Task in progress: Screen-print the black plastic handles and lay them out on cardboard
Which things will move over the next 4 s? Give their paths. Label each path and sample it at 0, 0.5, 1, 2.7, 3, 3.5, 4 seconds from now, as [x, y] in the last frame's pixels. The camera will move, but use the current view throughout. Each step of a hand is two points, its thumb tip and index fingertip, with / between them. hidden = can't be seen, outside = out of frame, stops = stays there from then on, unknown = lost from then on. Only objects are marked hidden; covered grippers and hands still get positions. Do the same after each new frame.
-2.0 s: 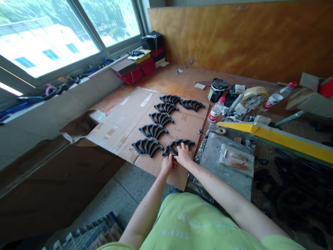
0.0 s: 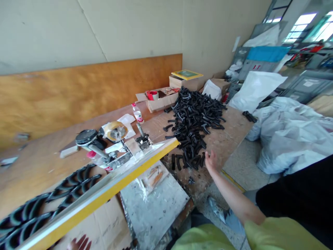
heap of black plastic handles: [190, 125] [190, 125] [190, 125] [191, 116] [187, 120] [186, 124] [190, 135]
right hand: [206, 151]/[209, 150] [202, 153]/[200, 151] [213, 149]/[209, 150] [205, 108]/[201, 110] [194, 107]/[191, 108] [189, 118]/[185, 113] [195, 138]/[189, 132]

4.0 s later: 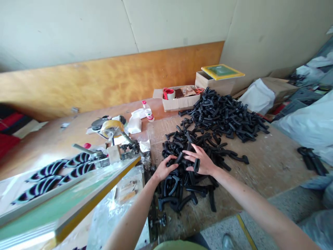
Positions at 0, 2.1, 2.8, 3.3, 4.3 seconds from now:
yellow-edged screen-printing frame: [65, 201] [91, 221] [126, 208] [127, 209] [121, 164]
small ink squeegee: hidden [73, 186] [71, 207] outside outside
heap of black plastic handles: [185, 161] outside stops
left hand: [177, 165]/[177, 160] outside/[28, 236] [76, 236]/[88, 219] [73, 238]/[85, 220] [31, 222]/[61, 203]

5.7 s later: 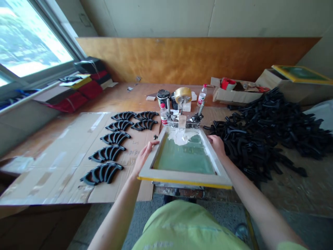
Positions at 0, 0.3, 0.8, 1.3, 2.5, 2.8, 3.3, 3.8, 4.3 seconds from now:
yellow-edged screen-printing frame: [183, 156] [182, 161] [181, 162] [182, 161] [186, 125] [186, 125] [188, 133] [181, 162] [180, 162]
small ink squeegee: [182, 122] [180, 128] [180, 142] [182, 124] [184, 117] [184, 117] [184, 117] [182, 128] [182, 143]
black plastic handle: hidden hidden hidden hidden [227, 141] [185, 147] [181, 148] hidden hidden
left hand: [152, 143]/[159, 144] [162, 157]/[159, 152] [160, 157]/[160, 154] [155, 149]/[158, 147] [149, 159]/[146, 168] [150, 143]/[151, 150] [148, 123]/[158, 127] [161, 158]/[158, 151] [161, 158]/[160, 153]
right hand: [205, 139]/[201, 136] [181, 131]/[180, 127] [183, 146]/[182, 147] [184, 127]/[180, 116] [226, 144]/[223, 140] [189, 145]/[192, 145] [179, 155]/[177, 147] [184, 131]/[181, 126] [183, 145]/[183, 147]

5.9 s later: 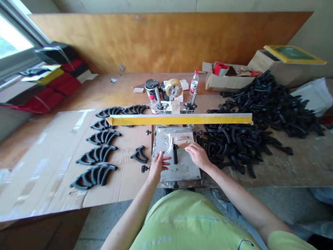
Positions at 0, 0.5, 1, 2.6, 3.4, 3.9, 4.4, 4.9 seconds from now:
black plastic handle: [175, 153] [176, 152] [162, 149] hidden [158, 173] [155, 177] [157, 173] [159, 174]
white wiping tissue: hidden hidden hidden [197, 109] [178, 154] [162, 170] [170, 173] [208, 137]
left hand: [164, 152]/[166, 152] [177, 155]/[174, 157] [163, 155]/[161, 156] [164, 162]/[160, 166] [161, 177]/[158, 175] [159, 179]/[157, 178] stops
right hand: [187, 151]/[185, 152] [226, 135]/[228, 133] unknown

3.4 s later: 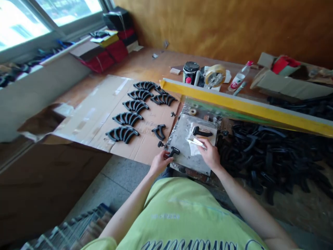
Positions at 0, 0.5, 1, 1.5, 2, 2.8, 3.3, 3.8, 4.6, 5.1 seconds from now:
yellow-edged screen-printing frame: [234, 108] [234, 108] [234, 108] [234, 108] [234, 108] [234, 108] [232, 107] [206, 138] [195, 143] [197, 144]
small ink squeegee: [213, 97] [213, 97] [213, 97] [213, 97] [213, 97] [213, 97] [213, 97] [213, 97] [203, 130] [203, 115]
white wiping tissue: [197, 144] [176, 152] [183, 157] [234, 140] hidden hidden hidden hidden hidden hidden
left hand: [173, 158]/[171, 155] [171, 158]/[169, 157] [171, 158]/[169, 156] [172, 157]/[168, 156] [175, 155]/[170, 156] [204, 137]/[202, 136] [174, 87]/[180, 95] [173, 113]/[178, 117] [176, 135]/[175, 130] [176, 132]/[174, 128]
right hand: [200, 146]/[197, 142] [181, 158]/[172, 152] [187, 163]/[178, 159] [240, 134]/[239, 130] [230, 114]/[229, 112] [236, 135]/[233, 129] [199, 137]/[198, 129] unknown

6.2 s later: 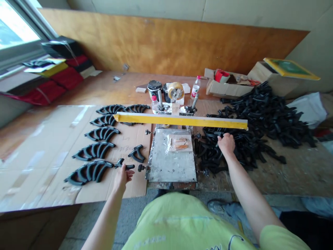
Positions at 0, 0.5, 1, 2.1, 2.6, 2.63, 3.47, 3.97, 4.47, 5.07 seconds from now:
yellow-edged screen-printing frame: [181, 121] [181, 121] [175, 151] [173, 156] [186, 125] [183, 120] [180, 123] [180, 123] [175, 147] [167, 155]
small ink squeegee: [176, 109] [176, 109] [176, 109] [174, 142] [177, 111] [177, 111] [177, 111] [177, 111] [177, 111] [175, 143]
black plastic handle: [125, 165] [131, 160] [127, 160] stops
black plastic handle: [221, 135] [180, 141] hidden hidden [177, 142] [177, 142] [153, 154] [136, 162] [119, 165] [119, 165]
black plastic handle: hidden hidden hidden hidden hidden hidden [234, 146] [179, 143] hidden hidden
left hand: [128, 163]/[133, 170] [136, 148]/[136, 154] [142, 138]/[150, 138] [153, 153]/[152, 149] [138, 119]/[146, 119] [139, 118]/[146, 117] unknown
right hand: [217, 137]/[220, 136] [183, 144]/[182, 141] unknown

